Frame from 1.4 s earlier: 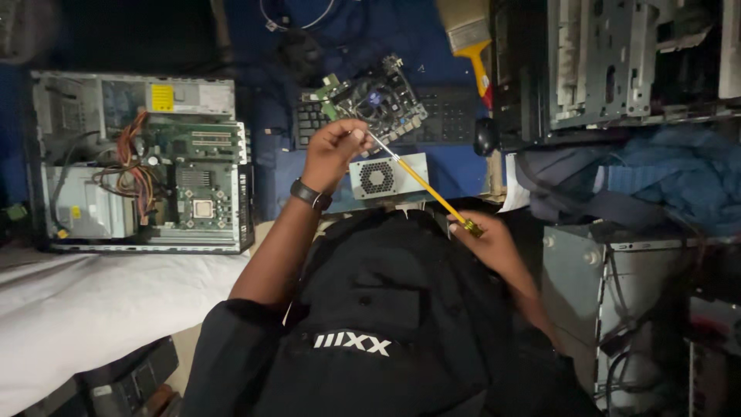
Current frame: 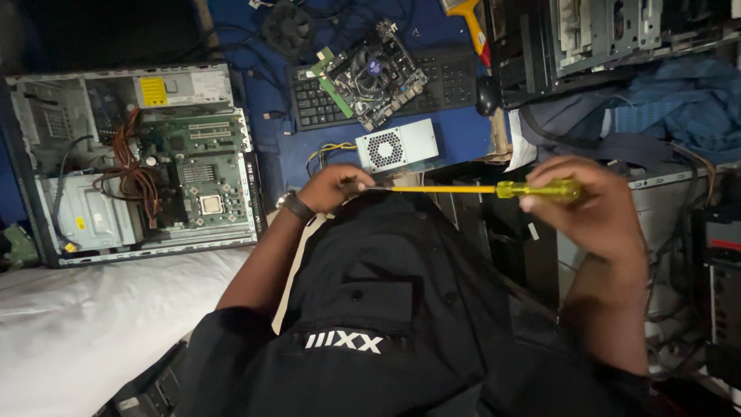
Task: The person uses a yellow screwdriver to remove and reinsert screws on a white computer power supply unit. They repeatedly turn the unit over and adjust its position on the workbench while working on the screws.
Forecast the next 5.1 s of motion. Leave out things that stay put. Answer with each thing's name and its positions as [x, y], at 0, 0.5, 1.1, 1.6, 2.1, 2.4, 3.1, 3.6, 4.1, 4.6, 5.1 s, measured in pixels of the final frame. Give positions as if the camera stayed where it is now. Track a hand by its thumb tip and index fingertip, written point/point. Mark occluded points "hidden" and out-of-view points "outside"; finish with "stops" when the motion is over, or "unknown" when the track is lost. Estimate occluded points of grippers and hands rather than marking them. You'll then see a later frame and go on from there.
yellow screwdriver: [480, 189] [491, 122] [448, 100] [445, 101] [443, 102] [441, 103] [442, 103] [448, 101] [443, 101] [457, 91] [464, 88]
left hand: [365, 188]/[372, 185] [391, 151]/[402, 144] [399, 126]/[399, 125] [398, 127]/[401, 126] [399, 128]/[401, 127] [398, 127]/[401, 125] [427, 122]/[427, 109] [430, 121]/[433, 107] [442, 119]/[441, 99] [442, 119]/[450, 104] [450, 113]/[452, 97]
right hand: [520, 205]/[531, 184] [522, 111]/[544, 93] [459, 92]/[490, 63] [451, 97]/[480, 66] [449, 97]/[476, 68] [441, 106]/[467, 70] [426, 93]/[461, 80] [429, 104]/[473, 98] [437, 78]/[482, 84] [442, 100]/[484, 81] [460, 98]/[493, 85]

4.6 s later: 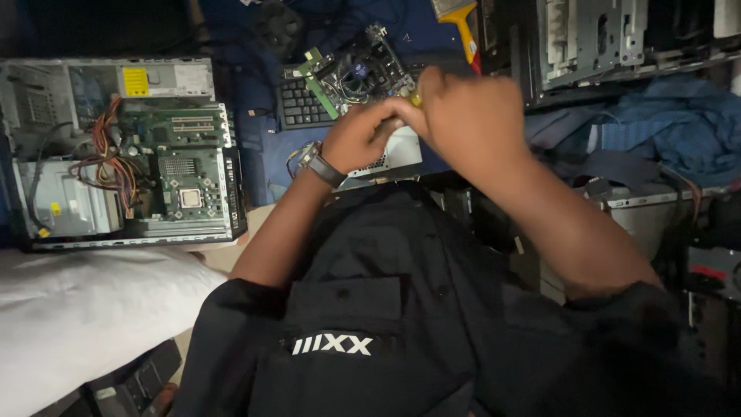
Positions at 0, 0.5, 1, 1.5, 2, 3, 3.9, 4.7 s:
yellow screwdriver: [415, 102] [419, 100] [405, 103] [392, 115] [393, 119] [407, 115] [380, 116] [396, 109]
left hand: [402, 129]/[410, 114] [409, 124]/[411, 108] [394, 126]/[397, 103] [393, 131]/[399, 95] [400, 136]/[408, 109] [401, 139]/[411, 109] [385, 131]/[383, 95] [395, 121]/[398, 100]
right hand: [395, 111]/[438, 95] [407, 111]/[443, 100] [379, 128]/[434, 131] [369, 133]/[423, 137] [376, 125]/[428, 135] [385, 112]/[424, 110] [373, 136]/[373, 99] [400, 122]/[398, 87]

